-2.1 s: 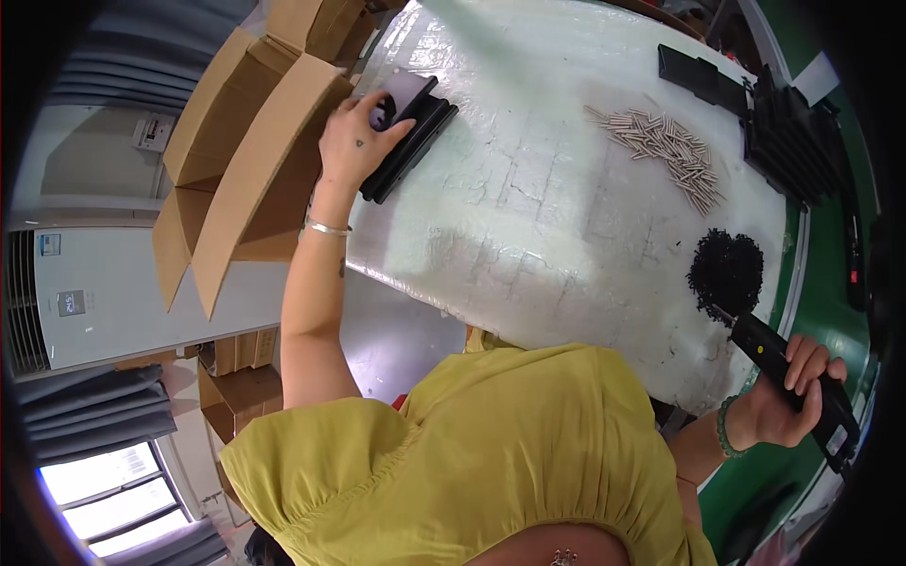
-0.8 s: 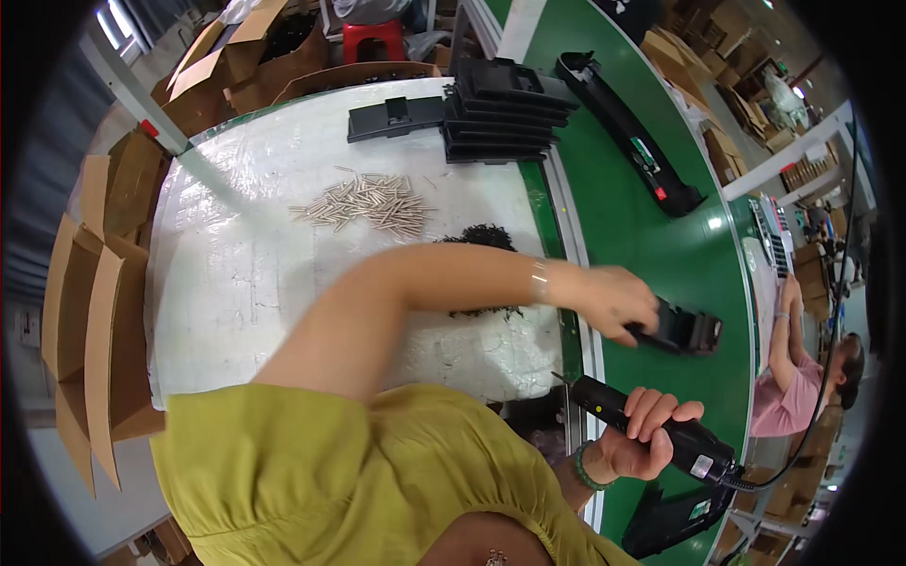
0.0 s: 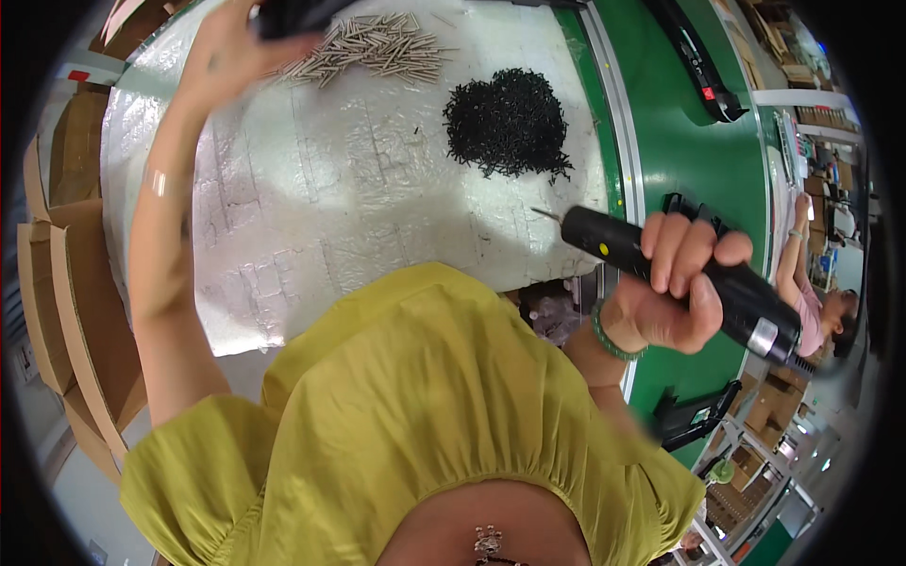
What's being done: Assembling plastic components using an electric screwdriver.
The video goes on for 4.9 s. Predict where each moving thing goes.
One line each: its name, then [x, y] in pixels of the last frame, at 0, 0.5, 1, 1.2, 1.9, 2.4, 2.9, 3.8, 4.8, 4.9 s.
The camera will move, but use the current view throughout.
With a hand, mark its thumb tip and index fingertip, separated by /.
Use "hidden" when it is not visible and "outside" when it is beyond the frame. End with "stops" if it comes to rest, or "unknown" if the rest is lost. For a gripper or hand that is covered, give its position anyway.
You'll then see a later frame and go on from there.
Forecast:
black electric screwdriver: [679, 276] [556, 91] [560, 90] [590, 128] [603, 226] [610, 236] [582, 282] [613, 216] [422, 236] [411, 238]
black plastic panel: [300, 14] [391, 231] [382, 243] stops
small metal spring: hidden hidden hidden hidden hidden hidden hidden [281, 106] [350, 213] [349, 214]
left hand: [314, 45]/outside [388, 273]/[374, 187] [396, 164]/[402, 134] [405, 147]/[409, 124] [421, 169]/[422, 158] [417, 171]/[418, 162] [420, 186]/[425, 177] [268, 112]/[270, 104] [341, 230]/[340, 221] [340, 230]/[339, 224]
right hand: [707, 290]/[733, 248] [506, 76]/[519, 36] [516, 73]/[532, 31] [586, 103]/[602, 37] [660, 253]/[720, 158] [665, 297]/[741, 211] [594, 343]/[675, 277] [641, 235]/[676, 155] [436, 269]/[417, 194] [425, 269]/[408, 194]

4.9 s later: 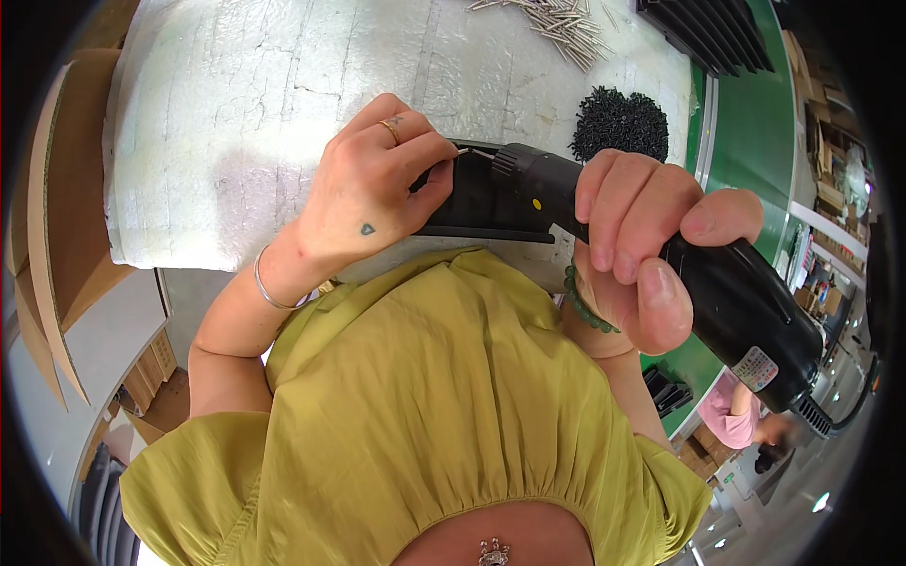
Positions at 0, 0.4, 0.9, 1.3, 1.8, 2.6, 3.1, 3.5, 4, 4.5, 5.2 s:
black electric screwdriver: [670, 255] [662, 265] [734, 208] [729, 164] [766, 221] [778, 273] [755, 252] [754, 250] [753, 263] [744, 270] [716, 280]
small metal spring: [460, 151] [464, 157] [466, 158] [462, 164] [465, 177] stops
small metal spring: hidden hidden hidden hidden hidden hidden hidden hidden hidden outside [496, 147]
left hand: [437, 164]/[446, 157] [449, 181]/[452, 175] [450, 181]/[451, 178] [451, 178]/[445, 170] [563, 123]/[573, 102] [608, 143]/[601, 120] [586, 105]/[591, 84] outside outside outside [466, 161]/[472, 155]
right hand: [651, 284]/[710, 227] [583, 267]/[662, 201] [690, 199]/[738, 131] [717, 128]/[737, 104] [784, 216]/[815, 181] [793, 309]/[835, 283] [760, 288]/[805, 257] [764, 271]/[808, 236] [766, 295]/[807, 260] [754, 296]/[799, 261] [713, 319]/[770, 271]

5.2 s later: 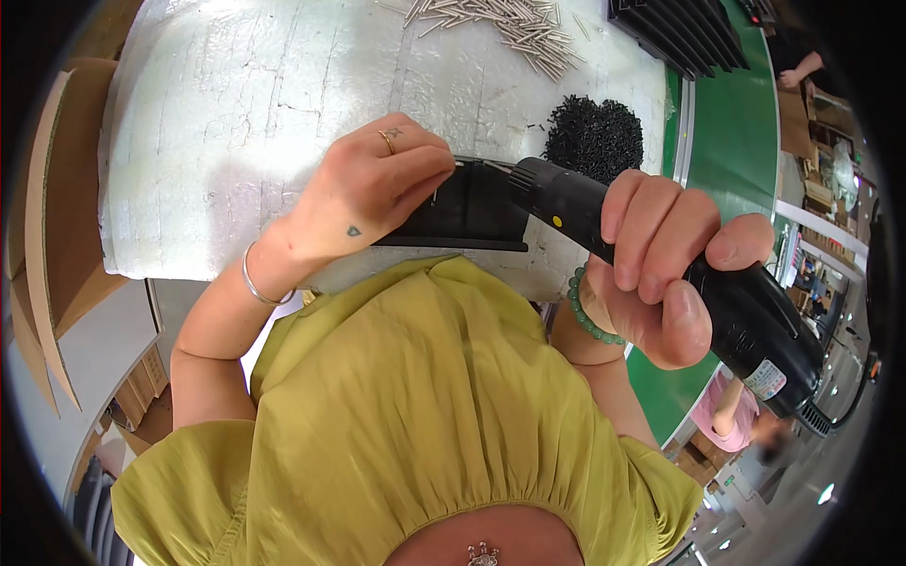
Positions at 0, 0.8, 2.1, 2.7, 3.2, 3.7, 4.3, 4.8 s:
black electric screwdriver: [675, 266] [642, 252] [684, 320] [682, 313] [657, 274] [645, 259] [619, 243] [689, 202]
small metal spring: [466, 158] [460, 166] hidden hidden [448, 150] [461, 163] stops
left hand: [438, 173]/[443, 167] [441, 177]/[444, 172] [486, 203]/[494, 194] [482, 201]/[497, 187] [425, 166]/[446, 151] [437, 169]/[439, 170] [438, 178]/[446, 170] [444, 199]/[445, 184]
right hand: [677, 307]/[732, 251] [602, 282]/[663, 225] [715, 433]/[774, 396] [720, 415]/[777, 372] [667, 338]/[725, 288] [638, 296]/[689, 237] [569, 266]/[630, 214] [666, 204]/[715, 154]

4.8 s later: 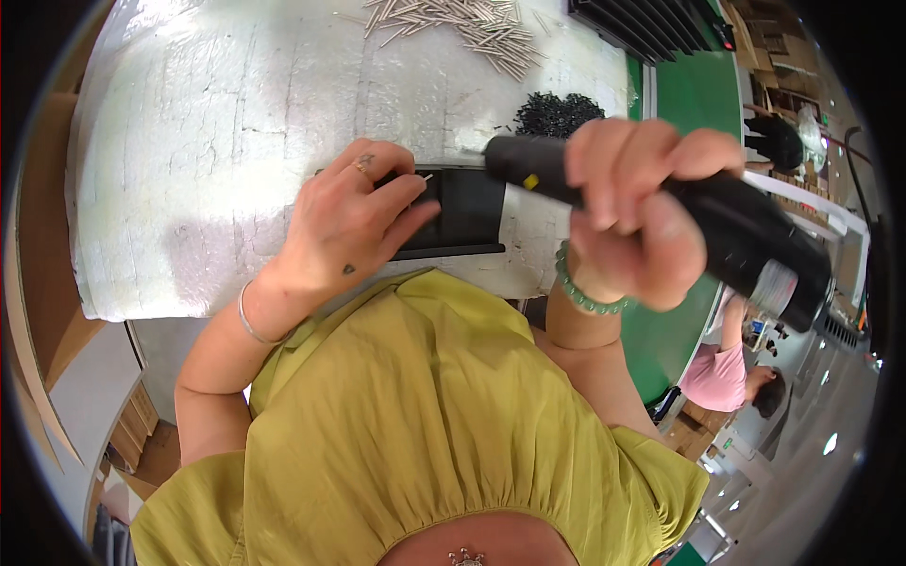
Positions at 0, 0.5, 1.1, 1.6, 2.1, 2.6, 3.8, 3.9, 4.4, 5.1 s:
black electric screwdriver: [665, 201] [672, 173] [693, 204] [709, 278] [698, 299] [688, 264] [610, 268] [607, 268] [576, 278] [673, 162]
black plastic panel: [432, 212] [434, 233] [421, 229] [421, 229] [421, 229] [421, 229] [421, 229] [421, 229] [421, 230] [443, 220]
small metal spring: hidden hidden hidden hidden hidden [393, 37] [407, 188] [410, 187] [405, 193] [409, 204]
left hand: [417, 209]/[417, 195] [409, 252]/[422, 205] [439, 207]/[469, 131] [483, 171]/[493, 155] [480, 190]/[484, 176] [380, 41]/[368, 34] [388, 201]/[395, 192] [389, 201]/[395, 192] [402, 212]/[400, 209] [427, 253]/[436, 187]
right hand: [643, 205]/[689, 153] [656, 143]/[683, 113] [701, 200]/[733, 160] [737, 338]/[781, 301] [705, 361]/[755, 324] [695, 292]/[743, 244] [577, 301]/[637, 239] [569, 298]/[628, 235] [483, 307]/[550, 246] [671, 128]/[687, 108]

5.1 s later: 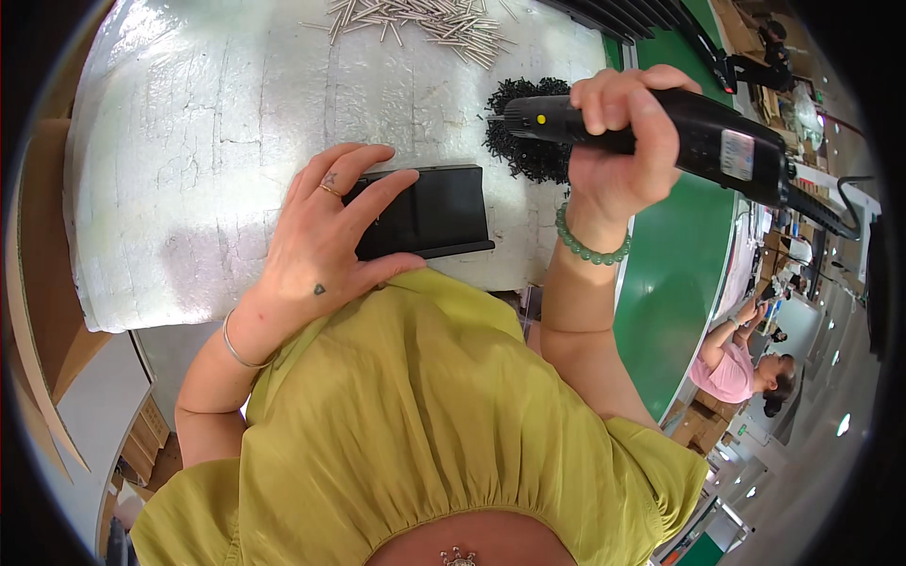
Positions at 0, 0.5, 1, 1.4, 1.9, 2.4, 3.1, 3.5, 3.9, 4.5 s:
black electric screwdriver: [647, 130] [677, 191] [686, 235] [675, 254] [666, 219] [648, 222] [586, 243] [571, 249] [548, 232] [698, 245]
black plastic panel: [413, 214] [401, 228] [401, 228] [401, 228] [401, 228] [401, 228] [401, 228] [400, 223] [400, 225] [201, 127]
small metal spring: [375, 200] [377, 208] [377, 208] [377, 208] [377, 208] [377, 208] hidden hidden hidden [184, 165]
small metal spring: hidden hidden hidden hidden [325, 27] [345, 112] [398, 182] [401, 184] [400, 185] [200, 117]
left hand: [404, 249]/[405, 182] [458, 147]/[467, 117] [459, 148]/[460, 133] [451, 158]/[460, 148] [315, 30]/[318, 13] [321, 119]/[331, 100] [381, 192]/[381, 189] [386, 197]/[385, 193] [390, 208]/[385, 199] [151, 131]/[230, 95]
right hand: [640, 94]/[656, 72] [719, 199]/[749, 150] [737, 293]/[775, 246] [707, 319]/[751, 271] [684, 243]/[728, 184] [685, 266]/[727, 204] [581, 276]/[625, 210] [522, 277]/[574, 205] [469, 237]/[511, 172] [738, 259]/[751, 214]

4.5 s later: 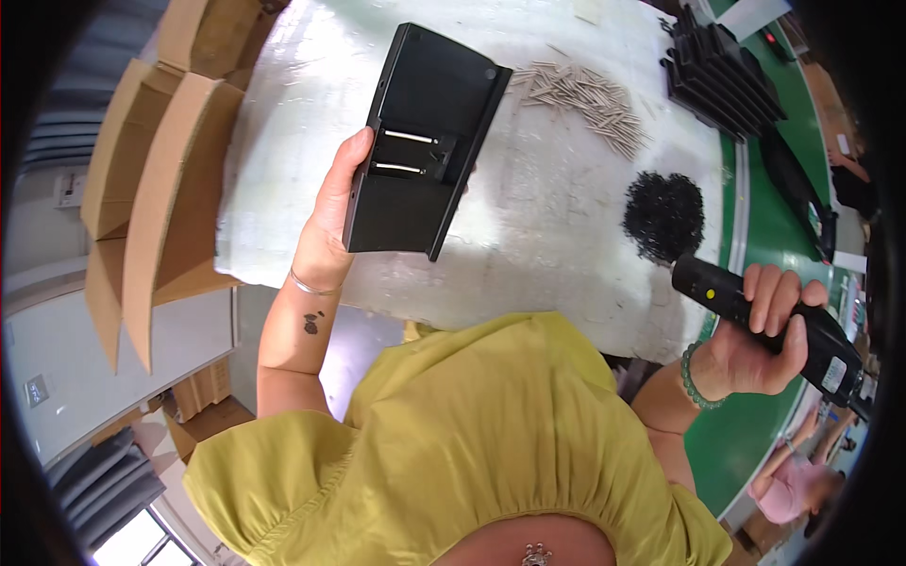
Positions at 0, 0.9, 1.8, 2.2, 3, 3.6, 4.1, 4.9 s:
black electric screwdriver: [767, 320] [665, 345] [774, 269] [753, 166] [797, 256] [799, 278] [786, 297] [757, 294]
black plastic panel: [422, 144] [298, 148] stops
black plastic panel: hidden [750, 73] [544, 270] [549, 268] [541, 269] stops
left hand: [372, 130]/[434, 128] [741, 87]/[736, 37] [500, 297]/[546, 238] [517, 266]/[535, 233] [655, 184]/[667, 174] [665, 198]/[668, 187] [665, 218]/[661, 200] [481, 108]/[484, 96]
right hand: [797, 332]/[809, 293] [621, 324]/[654, 300] [797, 253]/[806, 234] [753, 128]/[758, 126] [820, 261]/[836, 231] [821, 291]/[845, 256] [801, 337]/[830, 304] [769, 320]/[793, 278]

